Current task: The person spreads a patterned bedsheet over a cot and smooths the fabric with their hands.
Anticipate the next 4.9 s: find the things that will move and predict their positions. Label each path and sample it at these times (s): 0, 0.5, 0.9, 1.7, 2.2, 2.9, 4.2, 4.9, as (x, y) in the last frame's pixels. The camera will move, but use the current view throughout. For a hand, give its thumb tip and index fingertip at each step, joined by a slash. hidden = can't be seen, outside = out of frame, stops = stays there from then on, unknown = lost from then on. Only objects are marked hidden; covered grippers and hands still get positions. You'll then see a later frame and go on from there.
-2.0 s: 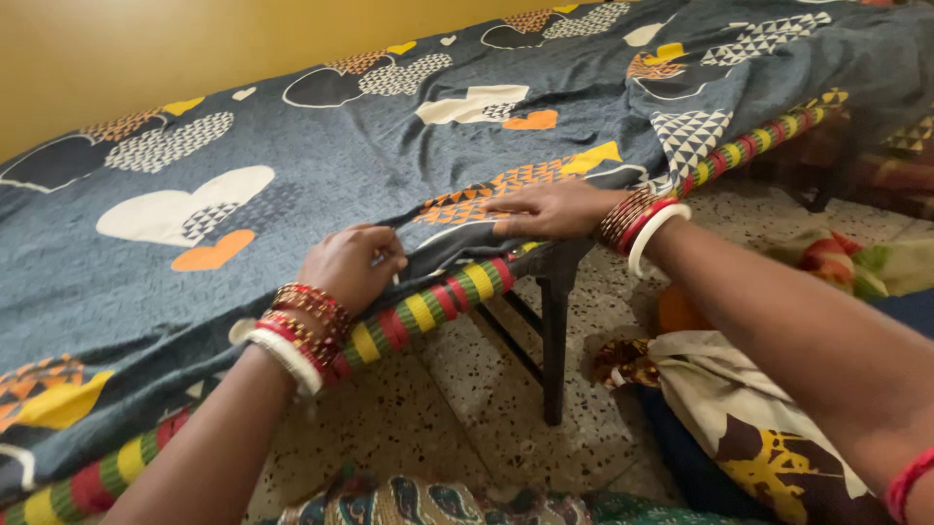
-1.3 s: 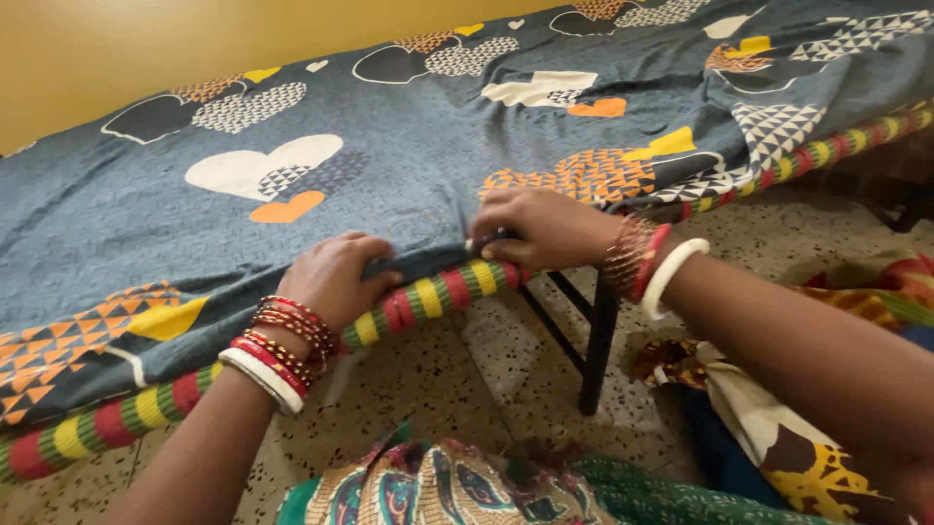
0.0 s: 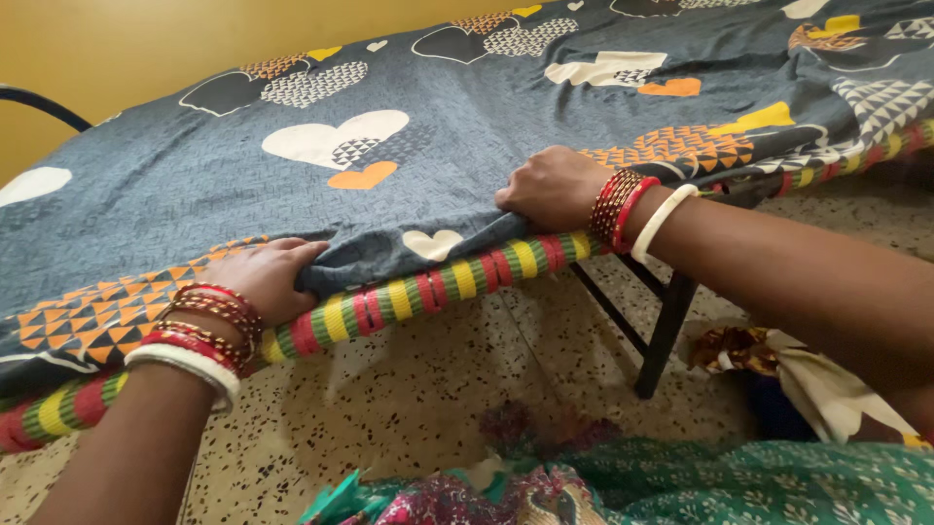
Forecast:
dark blue heart-patterned bedsheet: (452, 153) (449, 139) (443, 147) (432, 158) (440, 155) (452, 158) (537, 149) (537, 160)
left hand: (311, 300)/(325, 241) (280, 278)/(295, 272) (281, 267)/(297, 258) (303, 301)/(311, 278) (231, 335)/(254, 290) (400, 344)/(374, 312) (745, 170)/(721, 162) (778, 176)/(741, 150)
right hand: (512, 210)/(525, 206) (532, 204)/(555, 196) (537, 202)/(555, 186) (461, 284)/(418, 241) (419, 278)/(423, 261) (468, 351)/(454, 294) (819, 95)/(850, 80) (758, 95)/(779, 69)

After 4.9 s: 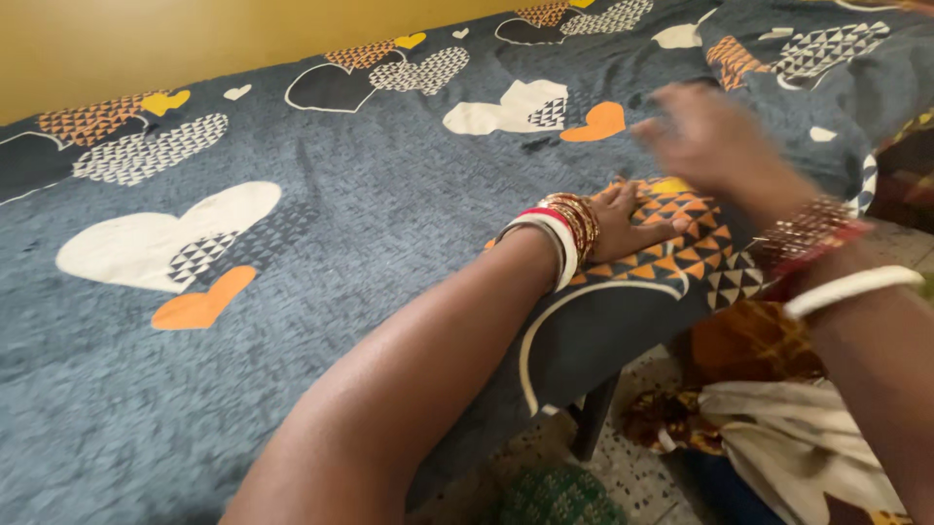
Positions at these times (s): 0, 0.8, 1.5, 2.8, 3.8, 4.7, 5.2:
dark blue heart-patterned bedsheet: (409, 219) (326, 254) (280, 288) (264, 297) (217, 300) (293, 249) (342, 182)
left hand: (680, 230)/(636, 190) (154, 435)/(190, 375) outside outside outside (31, 422)/(55, 394) (453, 174)/(457, 165)
right hand: (646, 133)/(664, 101) (181, 425)/(191, 387) outside outside outside (242, 349)/(262, 309) (370, 250)/(377, 227)

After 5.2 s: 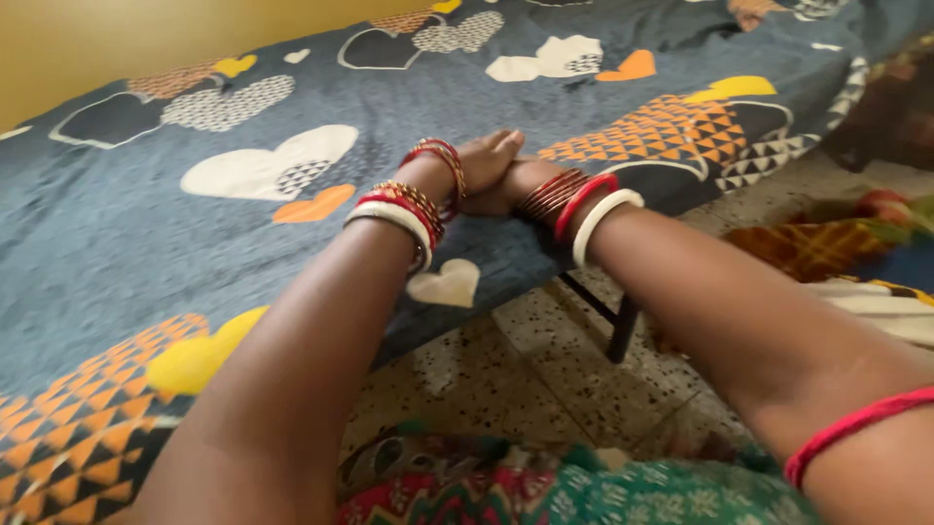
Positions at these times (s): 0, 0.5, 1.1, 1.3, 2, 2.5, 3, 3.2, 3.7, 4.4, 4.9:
dark blue heart-patterned bedsheet: (423, 146) (469, 140) (491, 135) (489, 141) (495, 117) (509, 137) (535, 124) (523, 127) (514, 141) (555, 123) (584, 120)
left hand: (522, 134)/(518, 130) (510, 147)/(520, 165) (519, 219)/(518, 196) (517, 211)/(518, 194) (490, 155)/(473, 142) (502, 218)/(468, 230) (612, 131)/(597, 134) (675, 98)/(662, 97) (665, 171)/(643, 149) (800, 178)/(784, 122) (879, 152)/(857, 80)
right hand: (450, 203)/(450, 187) (524, 177)/(521, 183) (658, 134)/(656, 111) (653, 133)/(655, 113) (627, 102)/(649, 115) (608, 167)/(583, 154) (630, 199)/(599, 177) (649, 170)/(636, 147) (690, 149)/(694, 124) (746, 101)/(750, 90) (865, 60)/(910, 43)

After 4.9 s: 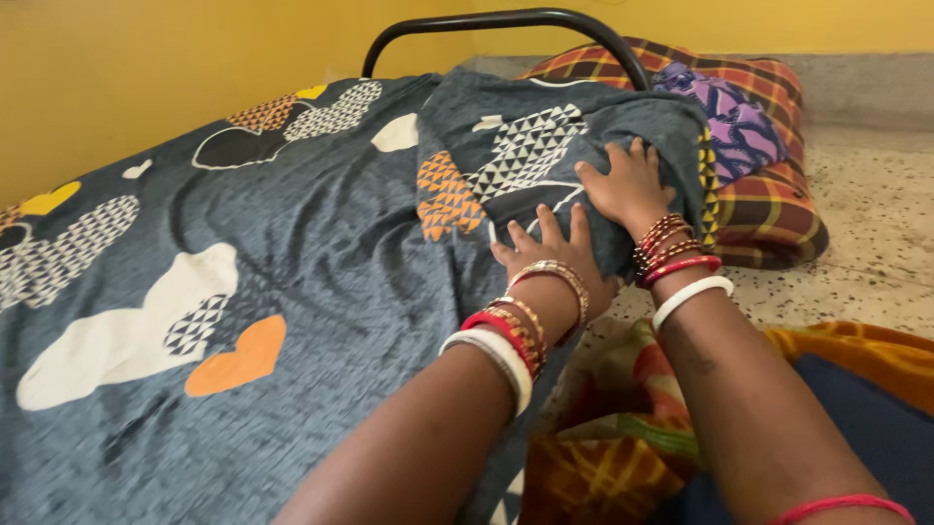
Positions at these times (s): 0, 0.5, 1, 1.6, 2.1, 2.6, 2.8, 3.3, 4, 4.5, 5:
dark blue heart-patterned bedsheet: (299, 292) (321, 273) (313, 277) (311, 278) (298, 280) (283, 304) (270, 311) (239, 330) (236, 348) (225, 355) (213, 351)
left hand: (616, 285)/(572, 205) (592, 195)/(574, 193) (570, 173)/(542, 171) (646, 226)/(601, 215) (505, 167)/(496, 166) (362, 284)/(360, 295) (431, 351)/(403, 336) (389, 364)/(358, 334) (386, 393)/(360, 365) (268, 429)/(232, 410) (220, 439)/(191, 414)
right hand: (575, 170)/(606, 145) (662, 128)/(677, 150) (700, 92)/(650, 91) (648, 90)/(644, 97) (489, 191)/(483, 178) (529, 278)/(542, 269) (631, 281)/(648, 270) (523, 246)/(524, 246) (395, 338)/(393, 304) (443, 258)/(455, 234) (239, 395)/(235, 371)

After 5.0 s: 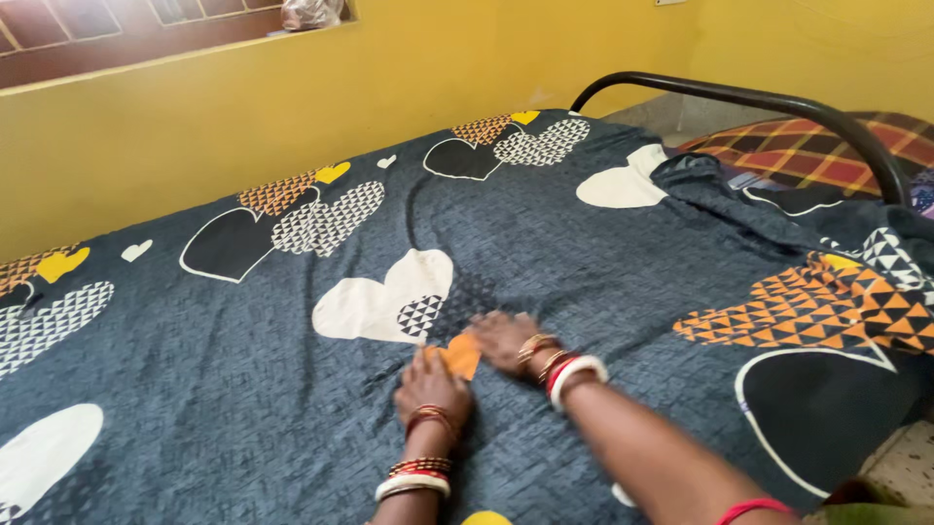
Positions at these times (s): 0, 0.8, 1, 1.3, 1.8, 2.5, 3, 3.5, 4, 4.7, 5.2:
dark blue heart-patterned bedsheet: (460, 306) (487, 301) (497, 290) (499, 285) (478, 309) (517, 294) (507, 290) (510, 288) (510, 284) (519, 293) (526, 277)
left hand: (458, 376)/(435, 351) (501, 355)/(470, 340) (511, 344)/(488, 334) (510, 347)/(487, 335) (411, 413)/(379, 391) (700, 329)/(664, 300) (688, 327)/(664, 301) (692, 325)/(669, 301) (694, 346)/(683, 328) (676, 327)/(656, 300) (659, 335)/(651, 316)
right hand: (473, 346)/(466, 328) (643, 307)/(652, 284) (655, 299)/(664, 277) (571, 299)/(579, 273) (524, 304)/(525, 279) (743, 241)/(768, 222) (812, 209)/(837, 208) (703, 201)/(721, 187) (703, 210)/(715, 192) (775, 215)/(803, 203) (887, 205)/(905, 222)

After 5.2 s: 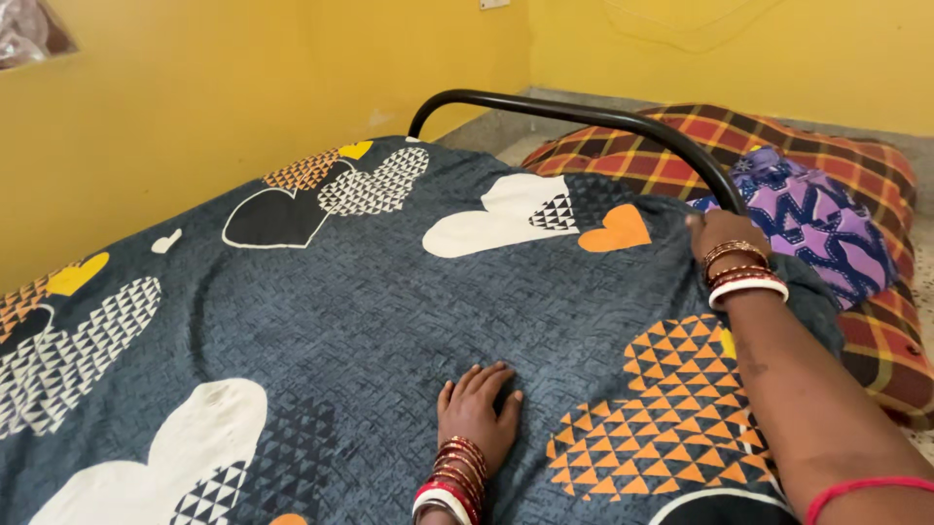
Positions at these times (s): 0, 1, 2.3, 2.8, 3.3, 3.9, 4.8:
dark blue heart-patterned bedsheet: (365, 350) (371, 362) (343, 372) (347, 359) (403, 352) (389, 359) (419, 353)
left hand: (516, 396)/(506, 373) (695, 498)/(655, 418) (477, 420)/(439, 378) (522, 410)/(483, 370) (750, 456)/(677, 348) (658, 363)/(669, 310) (738, 388)/(714, 291)
right hand: (695, 218)/(712, 231) (785, 280)/(815, 280) (610, 244)/(618, 216) (591, 235)/(604, 212) (660, 246)/(686, 215) (748, 226)/(760, 237) (751, 237)/(710, 235)

